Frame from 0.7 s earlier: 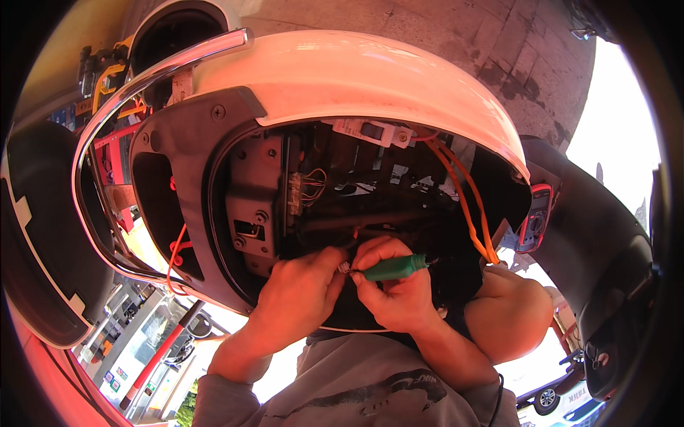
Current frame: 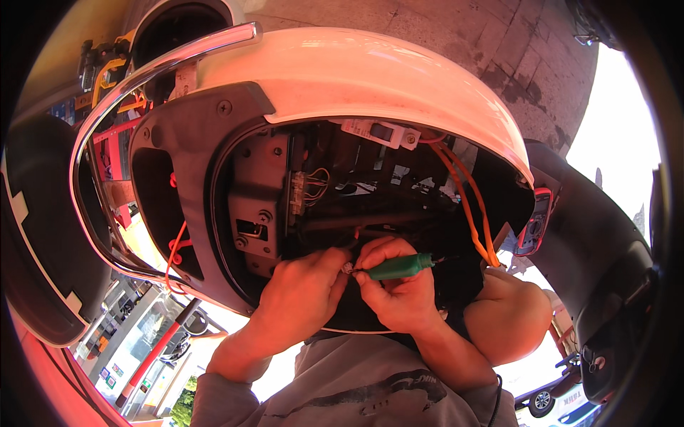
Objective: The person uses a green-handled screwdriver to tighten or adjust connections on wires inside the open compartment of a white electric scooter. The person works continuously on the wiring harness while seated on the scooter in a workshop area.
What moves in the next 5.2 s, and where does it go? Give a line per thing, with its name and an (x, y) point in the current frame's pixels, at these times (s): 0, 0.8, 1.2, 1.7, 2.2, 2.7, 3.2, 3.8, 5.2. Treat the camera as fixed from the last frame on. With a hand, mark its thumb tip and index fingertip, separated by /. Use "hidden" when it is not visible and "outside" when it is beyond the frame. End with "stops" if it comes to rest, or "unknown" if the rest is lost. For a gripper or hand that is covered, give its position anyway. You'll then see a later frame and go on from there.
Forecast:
green-handled screwdriver: (398, 267) (397, 268) (397, 273) (396, 272) (393, 282) (396, 275) (397, 277) (389, 288) (393, 279)
right hand: (356, 281)/(364, 263) (357, 280)/(364, 265) (357, 280)/(363, 268) (358, 279)/(362, 268) (358, 283)/(360, 274) (361, 279)/(363, 272) (360, 288)/(361, 275) (360, 288)/(358, 280) (359, 282)/(358, 274)

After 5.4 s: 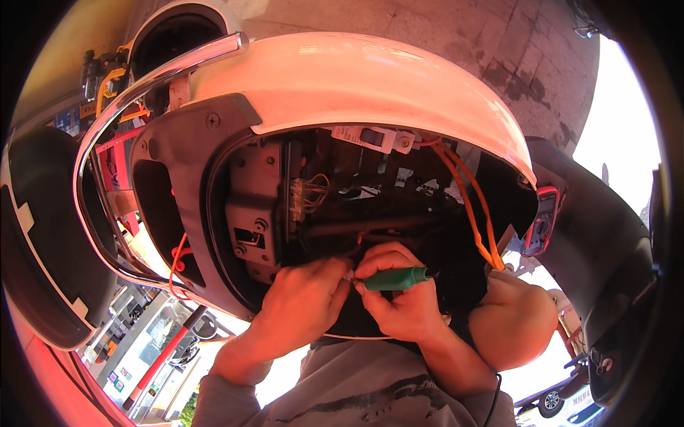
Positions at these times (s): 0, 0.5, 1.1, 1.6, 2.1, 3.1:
green-handled screwdriver: (393, 280) (423, 311) (466, 279) (461, 270) (418, 262) (382, 303)
small white wire connector: (348, 275) (347, 258) hidden hidden (352, 230) (352, 230)
left hand: (344, 281)/(344, 270) (344, 267)/(349, 248) (355, 293)/(348, 283) (364, 278)/(356, 269) (337, 262)/(330, 263) (338, 288)/(321, 286)
right hand: (360, 286)/(358, 276) (400, 291)/(407, 286) (447, 258)/(455, 257) (443, 254)/(453, 253) (404, 257)/(419, 251) (377, 296)/(375, 279)

